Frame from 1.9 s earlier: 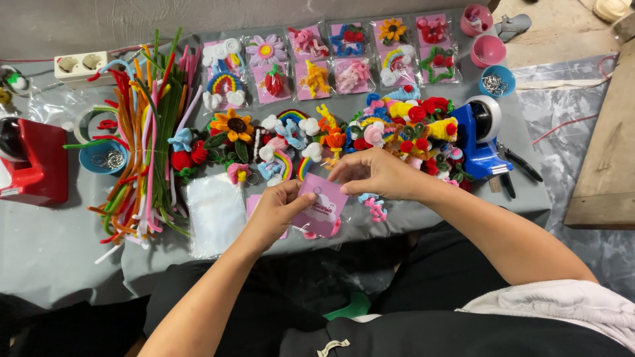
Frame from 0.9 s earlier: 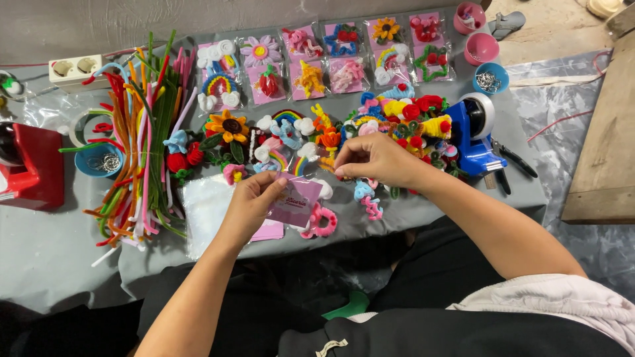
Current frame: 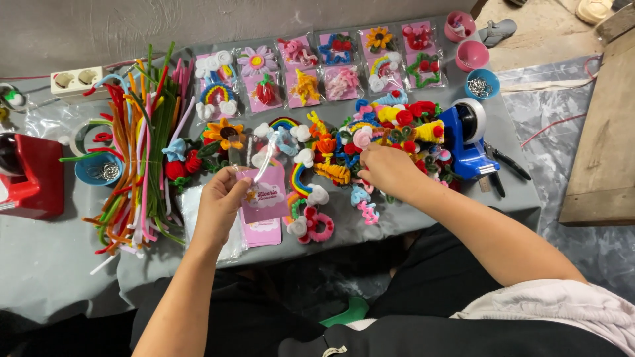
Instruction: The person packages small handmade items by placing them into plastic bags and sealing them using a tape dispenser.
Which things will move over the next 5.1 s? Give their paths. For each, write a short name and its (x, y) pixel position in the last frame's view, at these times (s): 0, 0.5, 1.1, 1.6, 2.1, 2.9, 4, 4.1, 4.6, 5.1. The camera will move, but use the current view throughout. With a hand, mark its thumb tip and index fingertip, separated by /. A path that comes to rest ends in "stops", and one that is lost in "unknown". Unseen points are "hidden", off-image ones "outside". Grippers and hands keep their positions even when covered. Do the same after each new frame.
clear plastic bag with pink card: (263, 190) (261, 191) (248, 183) (246, 173) (274, 166) (265, 167) (209, 208) (211, 214) (216, 226) (216, 226)
pink ring charm with ears and red bow: (319, 225) (319, 225) (319, 225) (319, 225) (319, 225) (319, 225) (347, 201) (346, 198) (352, 183) (323, 173)
pink heart charm with red cherries: (367, 183) (367, 183) (370, 180) (367, 169) (369, 166) (374, 161) stops
left hand: (248, 181)/(251, 171) (247, 181)/(249, 171) (229, 170)/(234, 161) (227, 160)/(232, 152) (252, 156)/(256, 149) (243, 155)/(248, 149) (190, 188)/(190, 183) (193, 197)/(191, 197) (168, 193)/(166, 198) (309, 189)/(307, 181)
right hand: (363, 174)/(368, 170) (374, 167)/(369, 158) (372, 160)/(369, 160) (380, 147)/(375, 147) (380, 156)/(374, 154) (343, 202)/(344, 201) (355, 194)/(360, 188) (357, 188)/(361, 183) (358, 178)/(369, 171) (342, 175)/(343, 165)

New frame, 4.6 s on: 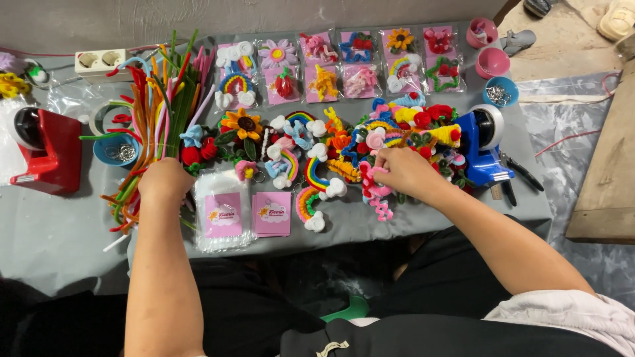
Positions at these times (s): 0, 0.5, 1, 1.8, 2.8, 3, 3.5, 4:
pink ring charm with ears and red bow: (374, 181) (344, 171) (337, 176) (334, 186) (328, 192) (326, 189) (326, 185) (333, 182)
left hand: (180, 181)/(177, 187) (322, 186)/(320, 178) (330, 183)/(329, 174) (329, 195)/(328, 196) (319, 196)/(319, 198) (316, 191)/(315, 192) (316, 187)/(311, 186) (319, 185)/(316, 184)
right hand: (371, 179)/(382, 173) (355, 174)/(356, 165) (349, 180)/(354, 143) (342, 188)/(341, 175) (339, 191)/(337, 181) (336, 195)/(336, 179) (342, 186)/(339, 176) (352, 180)/(348, 171)

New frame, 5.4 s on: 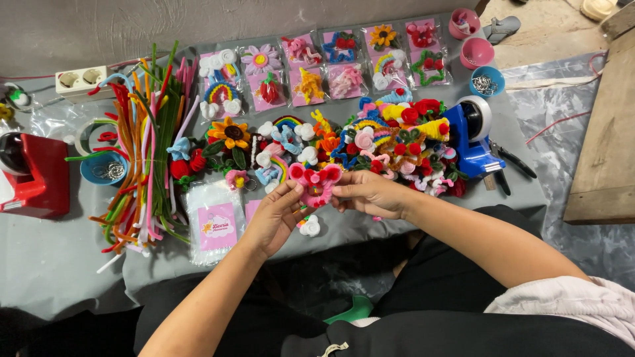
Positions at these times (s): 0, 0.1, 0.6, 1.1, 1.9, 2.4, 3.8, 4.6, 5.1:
clear plastic bag with pink card: (216, 226) (216, 226) (216, 226) (216, 226) (216, 226) (212, 211) (295, 196) (300, 206) (306, 214)
pink ring charm with ears and red bow: (316, 185) (317, 186) (318, 187) (320, 195) (317, 190) (318, 186) (348, 130) (333, 160) (326, 180)
left hand: (300, 184)/(300, 189) (302, 185)/(303, 190) (307, 191)/(309, 189) (313, 196)/(311, 197) (196, 171)/(206, 166) (199, 176)/(197, 175) (288, 195)/(287, 203) (298, 202)/(293, 213) (302, 205)/(298, 217)
right hand: (333, 192)/(326, 190) (334, 190)/(325, 190) (333, 180)/(330, 189) (330, 187)/(327, 166) (333, 197)/(329, 193) (335, 194)/(334, 188) (368, 134)/(364, 121) (355, 158)/(350, 148) (348, 176)/(344, 166)

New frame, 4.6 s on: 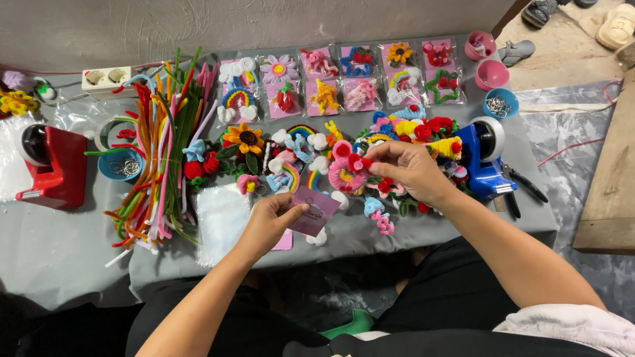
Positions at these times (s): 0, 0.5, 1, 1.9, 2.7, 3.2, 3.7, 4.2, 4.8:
clear plastic bag with pink card: (313, 211) (318, 220) (320, 224) (324, 223) (325, 224) (327, 227) (328, 221) (327, 217) (329, 212)
pink ring charm with ears and red bow: (348, 169) (339, 187) (336, 200) (341, 205) (340, 209) (336, 217) (338, 211) stops
left hand: (311, 207)/(305, 218) (315, 211)/(310, 223) (314, 203)/(320, 213) (307, 200)/(321, 202) (311, 199)/(324, 206) (316, 199)/(329, 204) (323, 219)/(325, 210) (318, 214)/(319, 208) (325, 212)/(327, 204)
right hand: (370, 167)/(366, 157) (362, 184)/(358, 175) (356, 191)/(354, 195) (360, 192)/(359, 182) (355, 201)/(360, 208) (351, 213)/(352, 213) (349, 200)/(346, 201) (352, 183)/(348, 193) (354, 175)/(354, 194)

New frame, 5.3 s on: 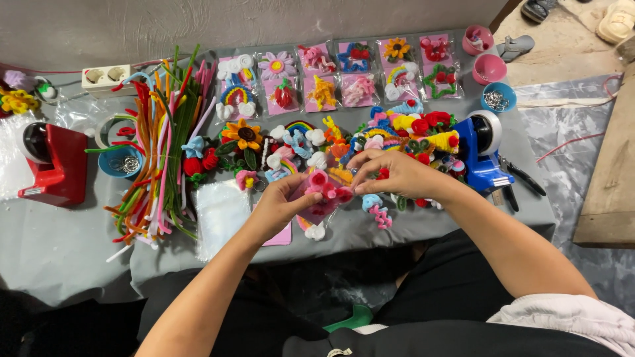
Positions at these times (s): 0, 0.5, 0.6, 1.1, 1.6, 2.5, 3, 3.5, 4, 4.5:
clear plastic bag with pink card: (323, 198) (327, 192) (328, 191) (322, 181) (316, 179) (317, 185) (322, 191) (333, 207) (342, 198) (347, 197)
pink ring charm with ears and red bow: (325, 193) (331, 191) (332, 188) (327, 178) (319, 176) (321, 181) (325, 188) (330, 207) hidden hidden
left hand: (321, 200)/(322, 185) (322, 171)/(328, 167) (316, 165)/(326, 164) (309, 159)/(310, 157) (299, 154)/(304, 157) (299, 159)/(301, 159) (303, 162)/(304, 163) (336, 193)/(346, 204) (335, 187)/(336, 184) (338, 192)/(337, 192)
right hand: (356, 194)/(353, 190) (359, 181)/(361, 172) (362, 170)/(364, 147) (363, 159)/(364, 154) (350, 170)/(346, 167) (355, 173)/(353, 181) (362, 161)/(355, 157) (346, 207)/(335, 198) (353, 197)/(351, 194) (362, 189)/(356, 174)

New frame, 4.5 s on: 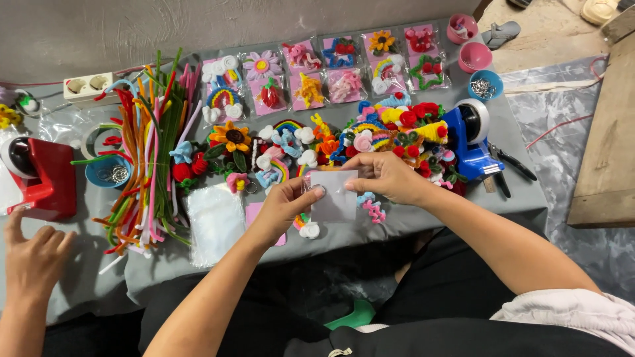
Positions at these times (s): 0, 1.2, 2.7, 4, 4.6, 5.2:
clear plastic bag with pink card: (333, 196) (315, 195) (315, 182) (317, 179) (311, 177) (318, 200)
piece of clear tape: hidden (507, 167) (346, 178) (323, 177) hidden hidden
left hand: (324, 192)/(322, 192) (300, 197)/(304, 194) (306, 188)/(302, 177) (315, 191)/(309, 171) (301, 187)/(297, 171) (317, 187)/(341, 198)
right hand: (348, 188)/(341, 172) (514, 167)/(511, 168) (351, 180)/(353, 182) (324, 178)/(333, 181) (338, 172)/(342, 174) (330, 203)/(323, 193)

